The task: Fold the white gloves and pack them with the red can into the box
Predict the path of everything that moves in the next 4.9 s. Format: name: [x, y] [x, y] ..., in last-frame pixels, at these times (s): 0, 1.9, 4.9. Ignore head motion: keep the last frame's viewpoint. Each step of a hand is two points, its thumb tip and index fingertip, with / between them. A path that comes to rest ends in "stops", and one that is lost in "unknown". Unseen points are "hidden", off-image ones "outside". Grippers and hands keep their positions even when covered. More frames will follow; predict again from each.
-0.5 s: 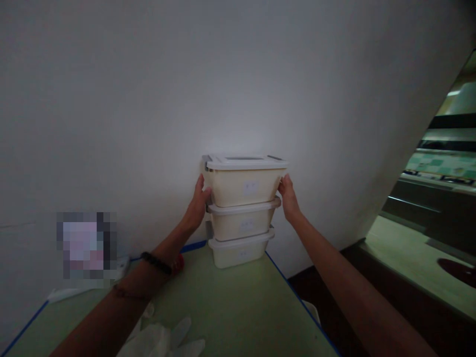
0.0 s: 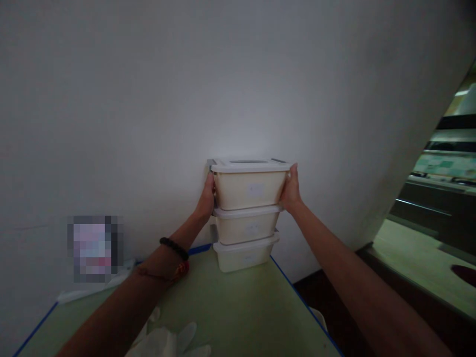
cream plastic box with grey latches: [250, 188] outside outside
white box lid with grey handle: [250, 164] [175, 319] [157, 334]
left hand: [210, 172]/[220, 165] outside/[98, 332] unknown
right hand: [297, 163]/[271, 165] [233, 305]/[219, 296] [214, 310]/[206, 302]

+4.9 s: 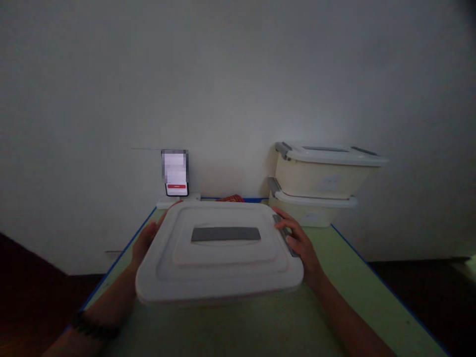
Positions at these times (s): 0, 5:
cream plastic box with grey latches: [222, 305] [304, 246]
white box lid with grey handle: [225, 244] [347, 299]
right hand: [287, 237]/[276, 229] [359, 219]/[339, 203]

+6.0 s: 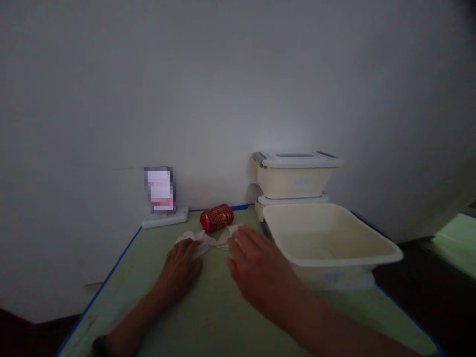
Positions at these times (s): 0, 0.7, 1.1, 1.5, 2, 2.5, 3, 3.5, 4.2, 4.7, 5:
white glove: [194, 243] [206, 242] [207, 248] [208, 247] [206, 262] [211, 253] [208, 260] [201, 259] [192, 262] [193, 264] [192, 267]
left hand: [199, 259]/[201, 244] [200, 248]/[203, 249] [201, 252]/[201, 245] [195, 241]/[196, 243] [195, 243]/[195, 249] [202, 250]/[199, 234] [201, 251]/[206, 246] [198, 248]/[200, 247] [173, 242]/[181, 237] [191, 241]/[189, 235] [183, 237]/[186, 234]
right hand: [234, 257]/[228, 246] [218, 267]/[223, 236] [217, 260]/[219, 252] [223, 253]/[223, 248] [217, 264]/[217, 254] [225, 249]/[222, 249] [223, 258]/[216, 252] [218, 265]/[213, 250] [208, 300]/[210, 280] [199, 319]/[205, 263] [215, 271]/[217, 276]

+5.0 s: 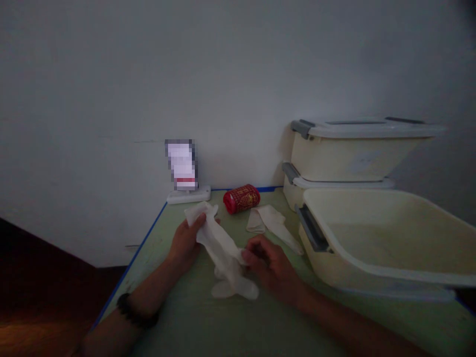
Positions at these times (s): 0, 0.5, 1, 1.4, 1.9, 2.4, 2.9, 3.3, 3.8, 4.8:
white glove: [222, 252] [227, 258] [233, 264] [236, 263] [240, 257] [239, 281] [235, 283] [233, 277] [231, 280] [220, 288]
left hand: [208, 216]/[210, 213] [212, 225]/[210, 215] [222, 244]/[229, 231] [232, 269]/[236, 250] [235, 307]/[239, 298] [230, 258]/[239, 243] [224, 247]/[229, 228] [216, 230]/[214, 224] [216, 235]/[209, 223] [213, 226]/[213, 226]
right hand: [245, 257]/[247, 261] [249, 269]/[240, 259] [250, 307]/[276, 313] [248, 300]/[250, 282] [259, 296]/[263, 289] [256, 266]/[255, 265] [251, 269]/[253, 263] [248, 259]/[242, 248] [239, 262]/[247, 227] [239, 268]/[240, 243]

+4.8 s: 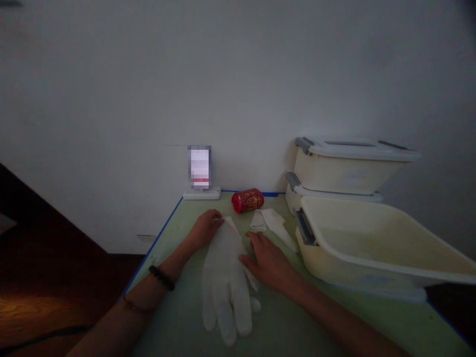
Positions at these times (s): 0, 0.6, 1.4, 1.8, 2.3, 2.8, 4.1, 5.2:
white glove: [226, 270] [228, 257] [236, 249] [229, 246] [229, 243] [236, 254] [237, 251] [243, 253]
left hand: [223, 220]/[223, 220] [227, 231]/[233, 224] [229, 224]/[230, 210] [222, 215]/[221, 213] [216, 211]/[214, 203] [233, 234]/[234, 220] [233, 233]/[233, 216] [233, 221]/[230, 202]
right hand: [243, 254]/[245, 236] [252, 277]/[247, 253] [253, 274]/[247, 262] [241, 260]/[238, 247] [248, 276]/[242, 267] [263, 280]/[256, 272] [270, 276]/[265, 277] [237, 228]/[240, 212]

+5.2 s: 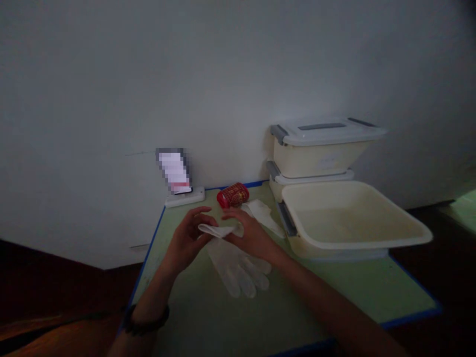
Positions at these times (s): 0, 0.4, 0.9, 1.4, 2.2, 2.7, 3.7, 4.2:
white glove: [232, 260] [227, 286] [218, 276] [217, 281] [224, 260] [224, 256] [226, 256] hidden
left hand: [217, 231]/[211, 211] [206, 238]/[200, 211] [207, 223]/[201, 212] [221, 237]/[227, 231] [211, 218]/[210, 212] [214, 215]/[212, 211] [226, 231]/[227, 215] unknown
right hand: [223, 235]/[223, 217] [231, 249]/[231, 263] [226, 229]/[221, 220] [233, 264]/[231, 249] [248, 288]/[245, 283] [243, 317]/[240, 306] [218, 305]/[220, 307] [256, 258]/[253, 259]

